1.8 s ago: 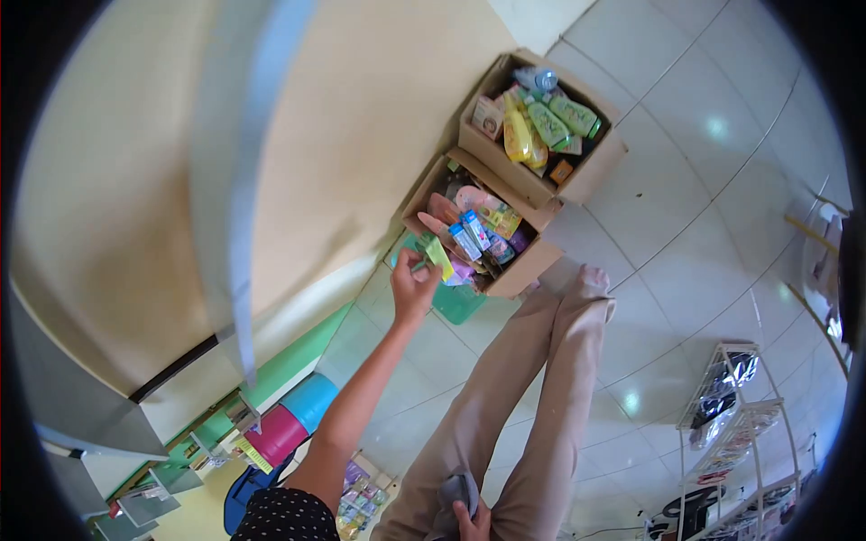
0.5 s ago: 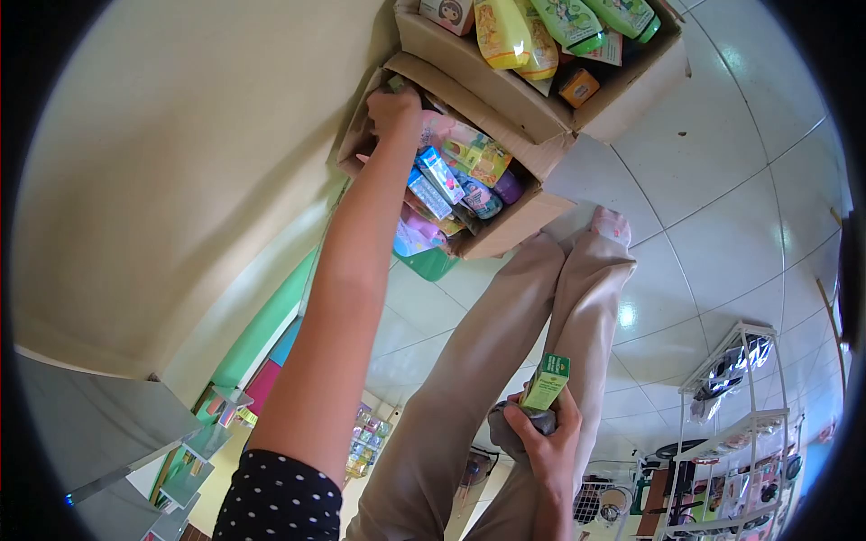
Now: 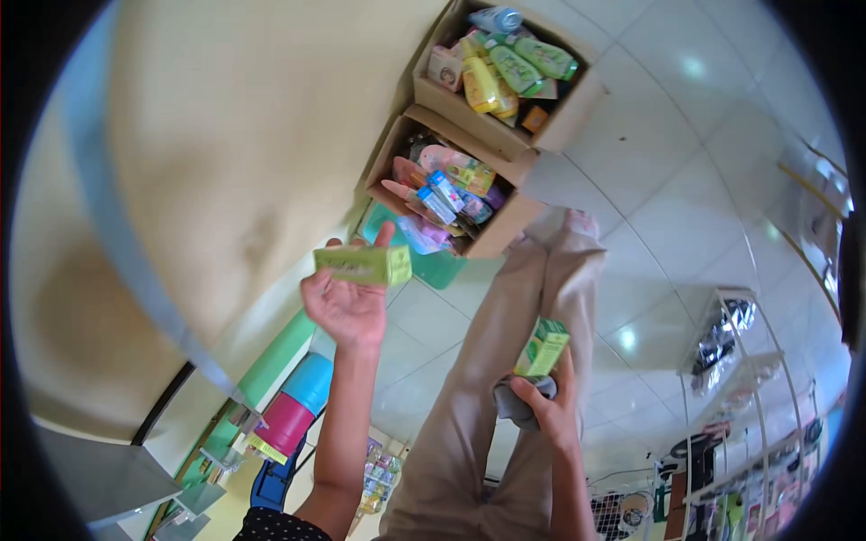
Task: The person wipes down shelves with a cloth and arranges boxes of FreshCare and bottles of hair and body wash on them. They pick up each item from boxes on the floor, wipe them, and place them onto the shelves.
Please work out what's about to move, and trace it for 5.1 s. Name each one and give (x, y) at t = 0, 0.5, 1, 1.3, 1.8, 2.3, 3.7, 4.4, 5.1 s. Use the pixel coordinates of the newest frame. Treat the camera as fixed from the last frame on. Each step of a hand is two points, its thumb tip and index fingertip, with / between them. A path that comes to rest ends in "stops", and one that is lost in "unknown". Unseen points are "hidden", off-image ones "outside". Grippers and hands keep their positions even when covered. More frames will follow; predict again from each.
grey cloth: (518, 403) outside hidden hidden hidden hidden hidden hidden hidden
light green box: (363, 265) outside hidden hidden hidden hidden hidden hidden hidden

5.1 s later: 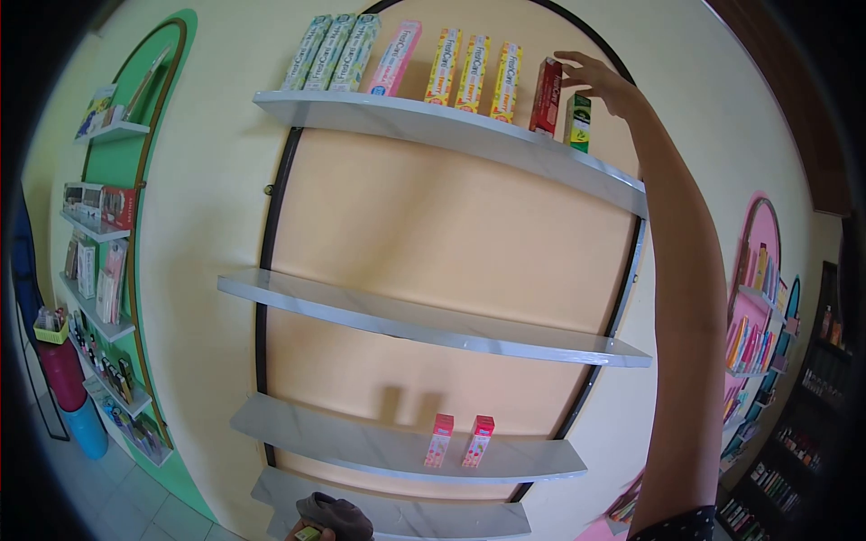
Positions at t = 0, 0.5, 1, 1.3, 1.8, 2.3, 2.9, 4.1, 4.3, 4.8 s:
grey cloth: (338, 515) (322, 510) (322, 511) (320, 511) (321, 513) (323, 524) (274, 512) (269, 504) (267, 501) (260, 497)
light green box: (307, 534) (293, 529) (292, 530) (291, 530) (292, 532) (292, 539) (248, 527) (245, 518) (241, 515) (235, 510)
left hand: (330, 526)/(328, 534) (317, 525)/(314, 530) (316, 525)/(311, 528) (314, 525)/(309, 525) (314, 524)/(309, 524) (320, 536)/(308, 522) (273, 530)/(269, 515) (263, 515)/(252, 502) (262, 512)/(251, 501) (260, 509)/(251, 509)
right hand: (560, 65)/(557, 59) (538, 61)/(536, 58) (537, 61)/(538, 58) (538, 61)/(543, 60) (564, 55)/(572, 56) (601, 74)/(610, 68) (413, 24)/(435, 7) (447, 26)/(447, 22) (449, 24)/(447, 19) (447, 32)/(442, 28)

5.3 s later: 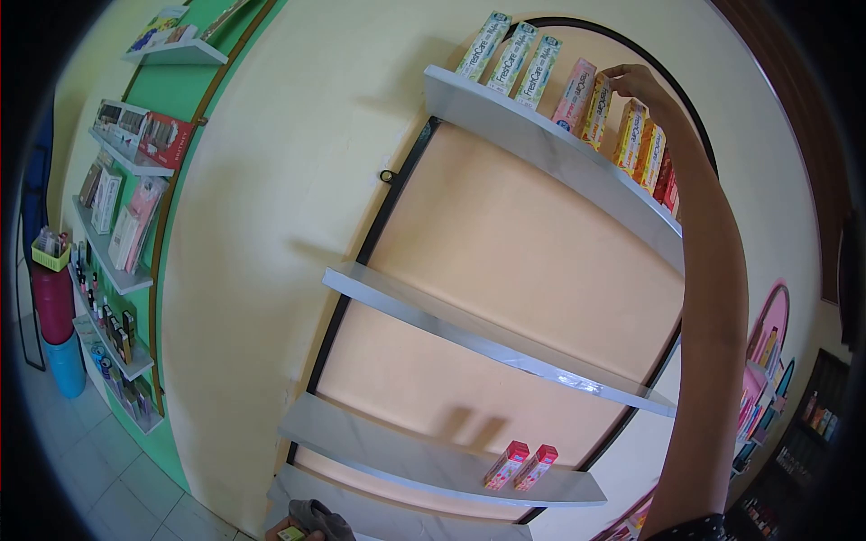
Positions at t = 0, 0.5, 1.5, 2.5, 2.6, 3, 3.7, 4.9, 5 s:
yellow FreshCare box: (629, 137) (629, 137) (620, 131) (613, 123) stops
yellow FreshCare box: (649, 156) (649, 156) (649, 156) (649, 156) (649, 156) (649, 156) (642, 149) (629, 140) (628, 140)
left hand: (322, 534)/(306, 521) (323, 534)/(298, 515) (328, 532)/(319, 528) (328, 533)/(316, 527) (329, 534)/(317, 527) (331, 533)/(322, 526) (330, 533)/(322, 531) (332, 535)/(313, 518) (331, 535)/(309, 518)
right hand: (608, 85)/(600, 77) (611, 82)/(602, 75) (624, 96)/(611, 91) (622, 96)/(613, 86) (623, 94)/(615, 86) (645, 112)/(654, 108) (646, 111)/(650, 99) (635, 97)/(637, 109) (634, 95)/(636, 108)

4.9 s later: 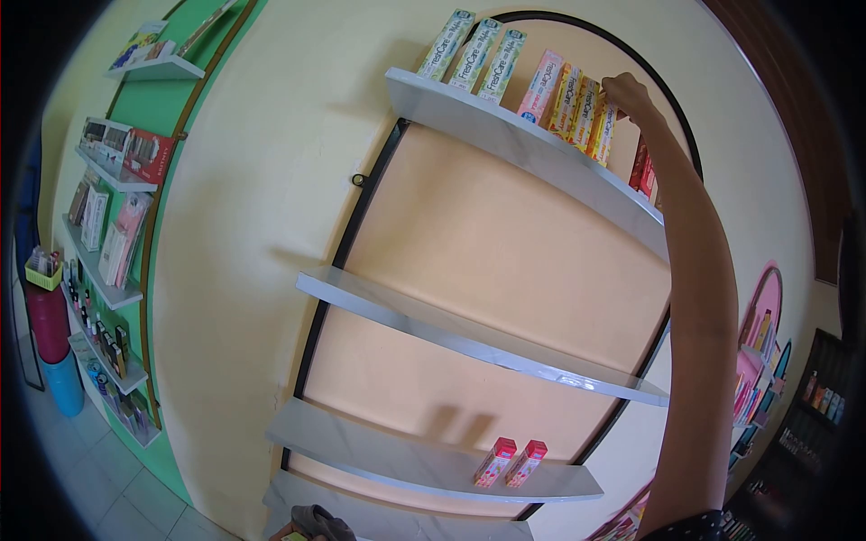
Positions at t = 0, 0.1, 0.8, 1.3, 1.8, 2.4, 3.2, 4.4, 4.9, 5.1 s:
grey cloth: (323, 522) (323, 522) (333, 523) (330, 527) (333, 528) (335, 528) (328, 530) outside (464, 516) (485, 508)
light green box: hidden hidden (301, 538) outside outside outside outside outside outside (467, 538)
red FreshCare box: (643, 168) (643, 168) (644, 165) (621, 150) stops
left hand: (323, 536)/(304, 520) (321, 536)/(301, 520) (330, 536)/(321, 539) (331, 540)/outside (332, 540)/(323, 538) (332, 540)/(324, 537) outside/(318, 540) outside (489, 498)/(474, 503) (504, 526)/(487, 523)
right hand: (605, 85)/(608, 96) (604, 82)/(608, 95) (641, 124)/(652, 132) (620, 119)/(627, 118) (621, 110)/(626, 116) (624, 114)/(628, 119) (675, 117)/(681, 120) (711, 211)/(718, 178) (637, 476)/(645, 438) (607, 516)/(613, 503)

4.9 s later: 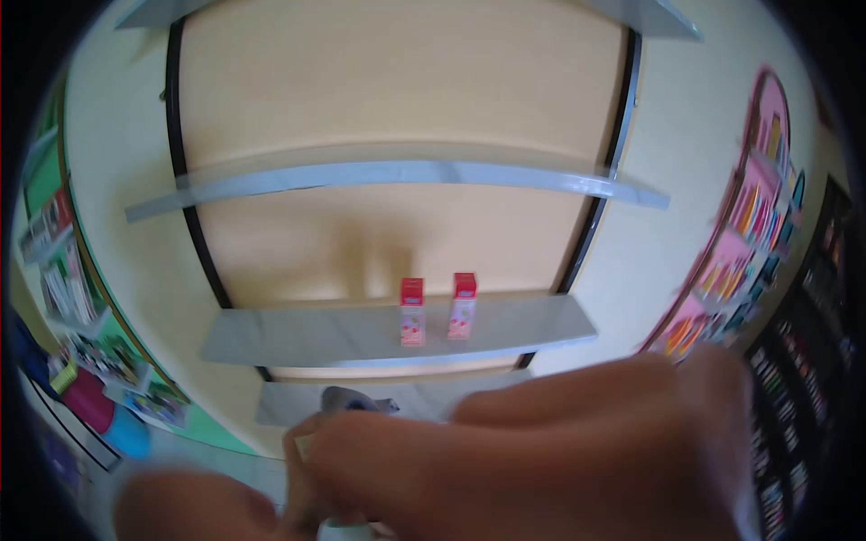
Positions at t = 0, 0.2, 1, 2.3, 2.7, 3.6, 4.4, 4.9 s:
grey cloth: (350, 400) (364, 390) (426, 442) (418, 420) (420, 380) (320, 479) (306, 475) (305, 478)
light green box: (309, 451) (342, 434) (384, 427) (396, 443) (401, 410) outside outside outside
left hand: (376, 373)/(369, 381) (385, 417)/(384, 408) (414, 415)/(403, 412) (371, 408)/(399, 397) (373, 383)/(380, 373) (288, 449)/(301, 455) (279, 447)/(292, 454) (278, 449)/(291, 457)
right hand: (473, 391)/(419, 290) (475, 444)/(447, 434) (431, 456)/(420, 419) (433, 426)/(416, 399) (424, 443)/(454, 403) outside outside outside

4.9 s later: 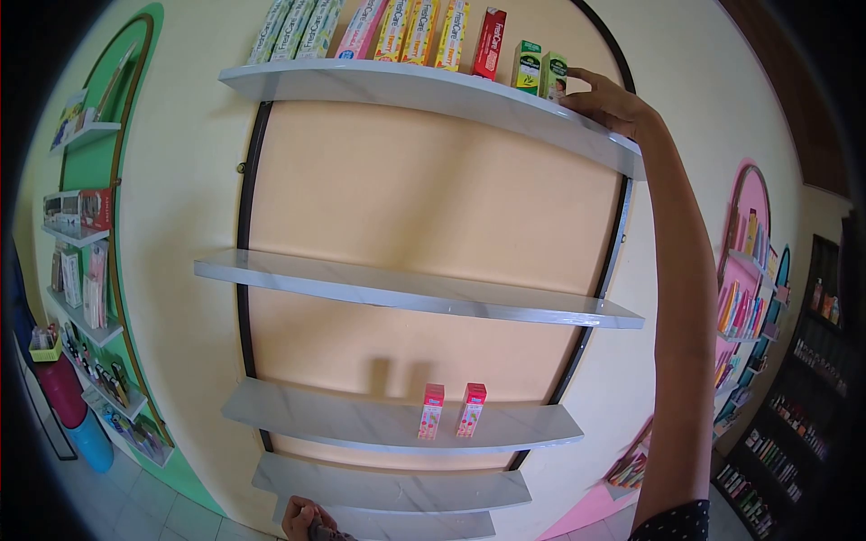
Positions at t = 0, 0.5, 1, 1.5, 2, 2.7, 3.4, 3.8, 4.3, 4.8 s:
grey cloth: (326, 533) outside outside (372, 533) outside outside outside (421, 521) (370, 494) (365, 494)
pink box with red top: (471, 410) (471, 410) (470, 409) outside outside (396, 533) outside (403, 529) (392, 529) (380, 522)
left hand: (306, 505)/(315, 514) (302, 510)/(310, 518) (346, 511)/(349, 513) outside/(363, 531) outside (413, 540)/(422, 526) (419, 535)/(442, 529) (391, 519)/(410, 514) (387, 523)/(395, 513) (382, 524)/(387, 510)
right hand: (560, 98)/(561, 74) (630, 110)/(630, 90) (473, 420)/(504, 385) outside/(386, 539) outside outside (468, 529)/(470, 502) (471, 478)/(477, 461) outside/(410, 499) (425, 429)/(436, 400)

